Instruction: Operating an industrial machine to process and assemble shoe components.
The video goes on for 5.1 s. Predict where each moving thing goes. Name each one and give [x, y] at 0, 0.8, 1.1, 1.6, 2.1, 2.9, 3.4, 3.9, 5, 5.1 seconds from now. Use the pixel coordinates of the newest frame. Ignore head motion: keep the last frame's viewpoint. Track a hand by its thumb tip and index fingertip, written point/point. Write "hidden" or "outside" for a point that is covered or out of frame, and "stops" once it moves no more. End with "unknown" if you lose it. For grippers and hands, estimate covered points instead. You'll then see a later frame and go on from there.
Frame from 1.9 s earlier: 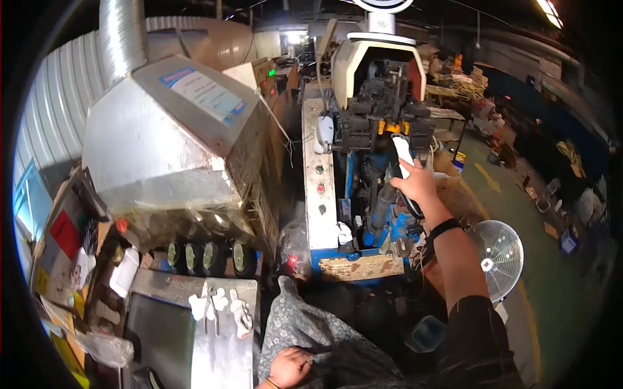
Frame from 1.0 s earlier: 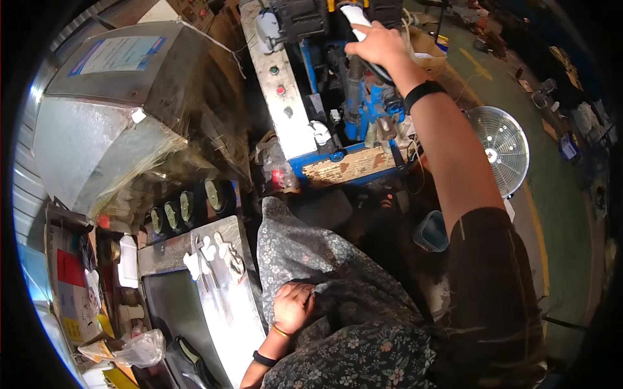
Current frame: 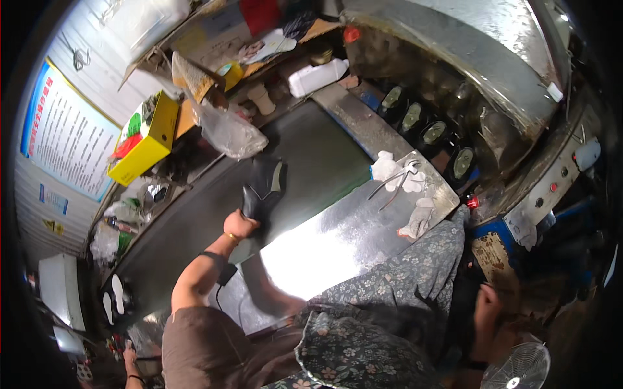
black shoe with white insole: [263, 190] [430, 325] [435, 312] [419, 299] [425, 301] [421, 280] [409, 278] [408, 281] [407, 284] [413, 286]
left hand: [256, 222]/[245, 218] [474, 267]/[472, 280] [459, 291]/[470, 264] [438, 268]/[446, 254] [443, 271]/[450, 255] [412, 270]/[404, 260] [444, 214]/[451, 235] [439, 228]/[439, 234] [415, 259]/[405, 253] [388, 289]/[388, 278]
right hand: [483, 292]/[485, 284] [442, 308]/[464, 287] [455, 295]/[463, 281] [442, 285]/[424, 288] [419, 309]/[442, 291] [425, 282]/[445, 274] [431, 273]/[435, 265] [446, 230]/[436, 222] [466, 239]/[441, 229] [471, 247]/[446, 235]

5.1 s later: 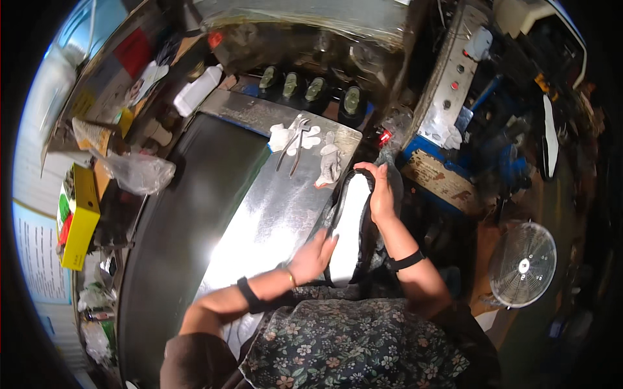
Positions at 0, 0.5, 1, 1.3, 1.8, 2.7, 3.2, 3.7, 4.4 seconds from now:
black shoe with white insole: [548, 136] [548, 136] [549, 129] [413, 196] [236, 113] [247, 76] stops
black shoe with white insole: [350, 227] [295, 201] [293, 186] [293, 186] [293, 186] [292, 190] [470, 141] [554, 133] [545, 118]
left hand: [333, 243]/[328, 234] [287, 246]/[277, 218] [350, 245]/[354, 218] [341, 153]/[379, 183] [216, 126]/[224, 125] [300, 197]/[274, 176] [367, 234]/[372, 210] [358, 247]/[364, 241] [384, 241]/[388, 224]
right hand: [385, 165]/[357, 168] [466, 147]/[466, 143] [533, 161]/[552, 141] [443, 236]/[448, 212] [342, 218]/[338, 207] [329, 214]/[328, 209] [467, 212]/[471, 161] [547, 151]/[555, 129] [529, 135]/[541, 118]

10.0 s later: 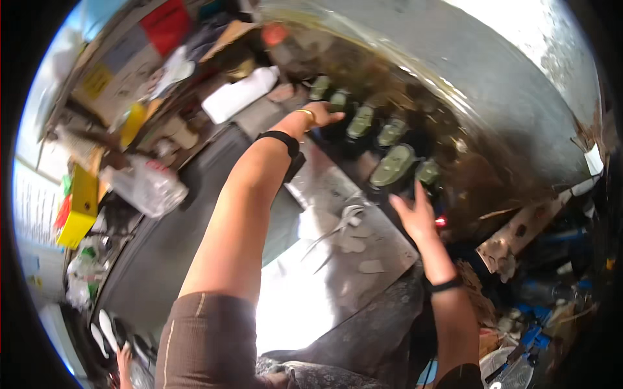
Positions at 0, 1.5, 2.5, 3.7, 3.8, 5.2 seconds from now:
black shoe with white insole: [111, 331] [193, 311] [382, 388] [373, 344] [372, 342] [359, 348]
left hand: [357, 119]/[342, 109] [183, 342]/[188, 342] [421, 358]/[421, 363] [390, 340]/[395, 305] [390, 335]/[390, 298] [390, 293]/[393, 288]
right hand: [395, 205]/[423, 181] [354, 341]/[354, 334] outside/[408, 375] [382, 359]/[397, 339] [384, 356]/[398, 336] [403, 296]/[403, 287]

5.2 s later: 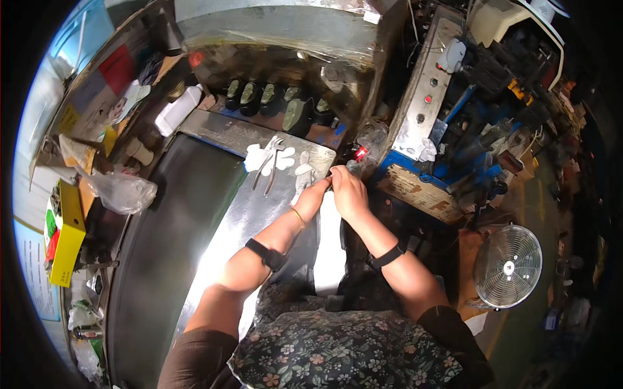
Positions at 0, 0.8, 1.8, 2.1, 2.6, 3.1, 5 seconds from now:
black shoe with white insole: [330, 238] [470, 162] [530, 139] [525, 137] [527, 137] [527, 128] [527, 130]
left hand: [327, 180]/[331, 184] [338, 273]/[342, 260] [353, 266]/[357, 260] [350, 267]/[355, 261] [350, 259]/[353, 253] [346, 264]/[350, 257] unknown
right hand: [335, 173]/[335, 173] [470, 206]/[480, 180] [522, 148]/[530, 132] [514, 147]/[523, 132] [507, 153]/[522, 137] [508, 146]/[521, 131] [519, 120]/[536, 99]

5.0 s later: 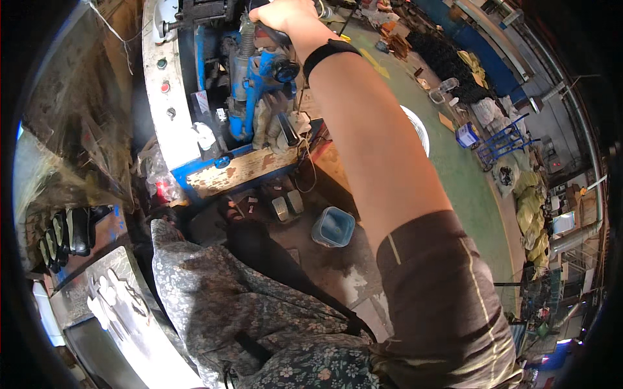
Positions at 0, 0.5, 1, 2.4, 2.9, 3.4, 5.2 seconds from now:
black shoe with white insole: [268, 18] [270, 4] outside [166, 175] [111, 354] [68, 289] hidden
right hand: [243, 17]/outside [246, 8]/outside [263, 4]/outside [228, 238]/[208, 194] [199, 344]/[181, 343] [202, 338]/[194, 341] [142, 369]/[113, 342]

